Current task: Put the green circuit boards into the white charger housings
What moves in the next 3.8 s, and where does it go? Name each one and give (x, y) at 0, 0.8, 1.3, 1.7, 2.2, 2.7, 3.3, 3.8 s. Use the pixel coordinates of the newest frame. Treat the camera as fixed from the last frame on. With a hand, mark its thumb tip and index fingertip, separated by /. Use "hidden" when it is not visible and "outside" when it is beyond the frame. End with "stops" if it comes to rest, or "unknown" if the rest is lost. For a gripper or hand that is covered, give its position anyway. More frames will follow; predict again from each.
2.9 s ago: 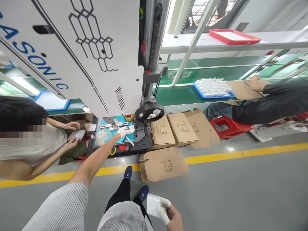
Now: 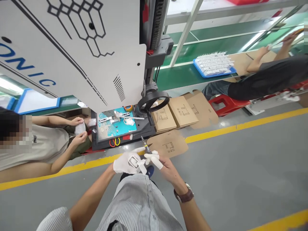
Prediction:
white charger housing: (133, 162) (158, 195) (158, 213) (160, 214) (161, 214) (163, 218) outside outside
green circuit board with white plug: (141, 166) (170, 202) (169, 212) (169, 222) outside outside outside outside
small cutting pliers: (146, 147) (183, 194) (205, 204) (191, 224) (196, 221) (191, 207) (194, 220) (194, 226)
left hand: (138, 172)/(139, 163) (166, 225)/(161, 194) (172, 221)/(172, 200) unknown
right hand: (151, 158)/(145, 162) (186, 207)/(179, 195) (204, 209)/(192, 202) (183, 219)/(175, 212) (221, 219)/(195, 204) (214, 209)/(191, 190) (207, 216)/(184, 199) (214, 230)/(188, 214)

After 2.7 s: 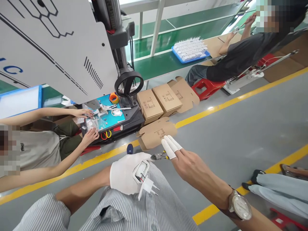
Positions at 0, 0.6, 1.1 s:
white charger housing: (141, 171) (144, 177) (145, 177)
green circuit board with white plug: (147, 185) (150, 191) (151, 190)
small cutting pliers: (160, 156) (162, 165) (160, 166)
left hand: (143, 187)/(152, 160) (148, 195)/(160, 164) (155, 193)/(163, 165)
right hand: (178, 154)/(159, 143) (173, 160)/(155, 152) (174, 164)/(156, 160)

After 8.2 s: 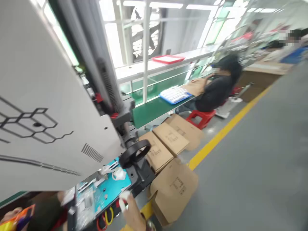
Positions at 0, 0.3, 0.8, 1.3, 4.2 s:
white charger housing: hidden outside outside outside (254, 69)

